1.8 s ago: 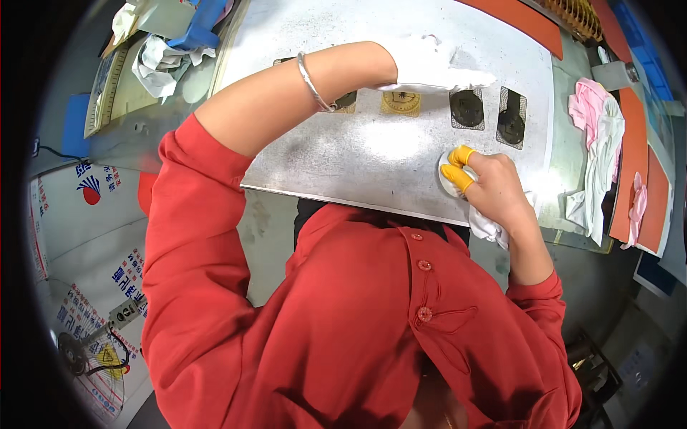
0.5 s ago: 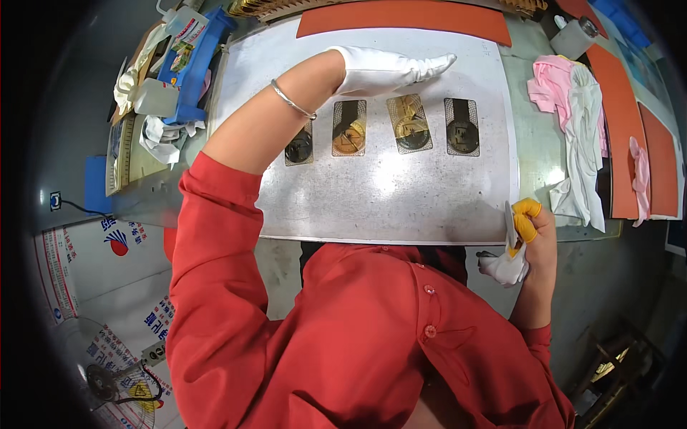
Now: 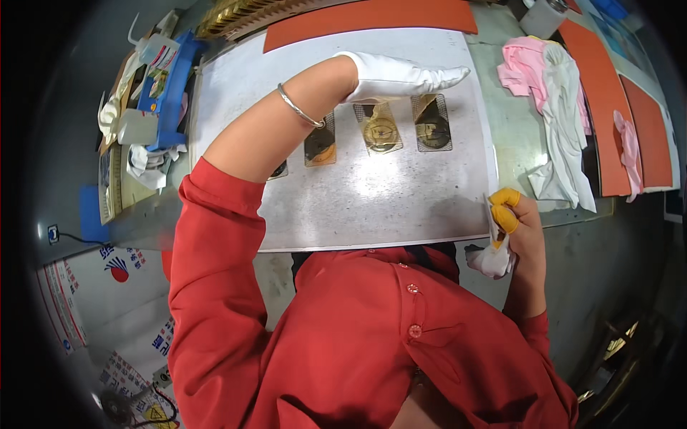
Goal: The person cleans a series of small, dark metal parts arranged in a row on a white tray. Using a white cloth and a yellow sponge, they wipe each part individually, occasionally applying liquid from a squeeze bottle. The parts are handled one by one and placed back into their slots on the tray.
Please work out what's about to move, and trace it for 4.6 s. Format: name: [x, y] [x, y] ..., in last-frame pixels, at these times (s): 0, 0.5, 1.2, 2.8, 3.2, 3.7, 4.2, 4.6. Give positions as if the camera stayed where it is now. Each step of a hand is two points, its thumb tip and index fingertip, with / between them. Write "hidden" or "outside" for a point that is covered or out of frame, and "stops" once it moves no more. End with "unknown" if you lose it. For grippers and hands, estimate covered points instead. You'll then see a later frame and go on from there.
round white pad: [491, 219] [490, 219] [489, 217] [437, 134] [433, 128] [438, 135] [483, 209] [480, 202]
small white wiping cloth: [491, 258] [492, 260] [492, 259] [509, 192] [512, 180] [517, 182] [512, 244] [501, 239]
left hand: [461, 80]/[457, 82] [508, 95]/[493, 86] [502, 96]/[471, 91] [420, 114]/[428, 88] [410, 108]/[429, 89] [410, 110]/[427, 91] [492, 108]/[458, 85] [496, 104]/[460, 71]
right hand: [491, 209]/[489, 209] [490, 209]/[487, 210] [490, 209]/[488, 208] [455, 136]/[450, 134] [447, 132]/[445, 131] [452, 146]/[452, 145] [479, 207]/[482, 199] [478, 199]/[482, 197]

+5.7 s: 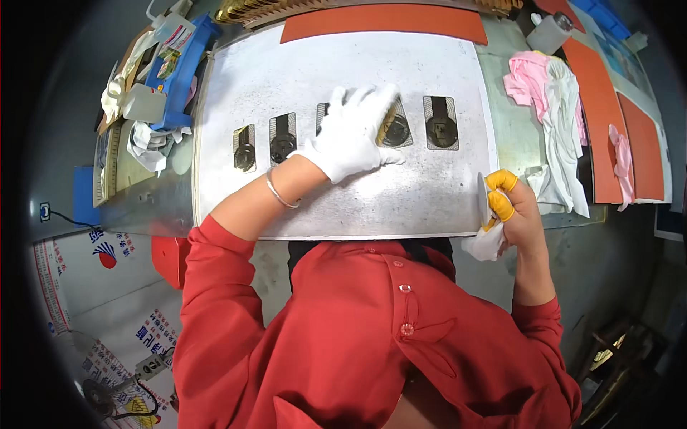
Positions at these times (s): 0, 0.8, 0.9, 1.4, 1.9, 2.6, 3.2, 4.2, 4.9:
round white pad: [483, 199] [153, 48] [145, 51] [139, 52] [138, 45] hidden hidden hidden [437, 132]
small white wiping cloth: [484, 242] [188, 71] [177, 73] [172, 71] [175, 66] [554, 161] [556, 178] [483, 165] [477, 196]
left hand: [397, 155]/[392, 89] [161, 104]/[133, 114] [165, 99]/[138, 107] [165, 97]/[149, 99] [163, 98]/[150, 99] [556, 103]/[565, 99] [557, 105]/[561, 101] [430, 146]/[410, 92] [428, 150]/[425, 94]
right hand: [485, 195]/[482, 192] [156, 37]/[149, 51] [149, 39]/[142, 54] [139, 39]/[138, 51] [146, 32]/[134, 45] [558, 116]/[566, 122] [557, 143]/[558, 136] [442, 101]/[444, 95] [436, 134]/[452, 134]

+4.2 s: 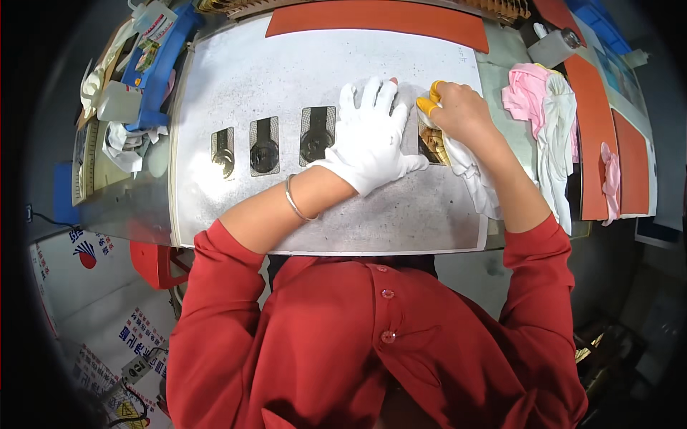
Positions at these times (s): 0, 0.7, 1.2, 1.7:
round white pad: hidden [428, 141] [432, 171] [380, 116]
small white wiping cloth: [472, 177] [465, 210] [458, 231] [431, 192]
left hand: [420, 157]/[403, 99] [418, 161]/[419, 101] [409, 172]/[419, 97] [367, 164]/[351, 96]
right hand: [435, 109]/[438, 101] [427, 143]/[443, 144] [428, 172]/[446, 174] [378, 111]/[396, 107]

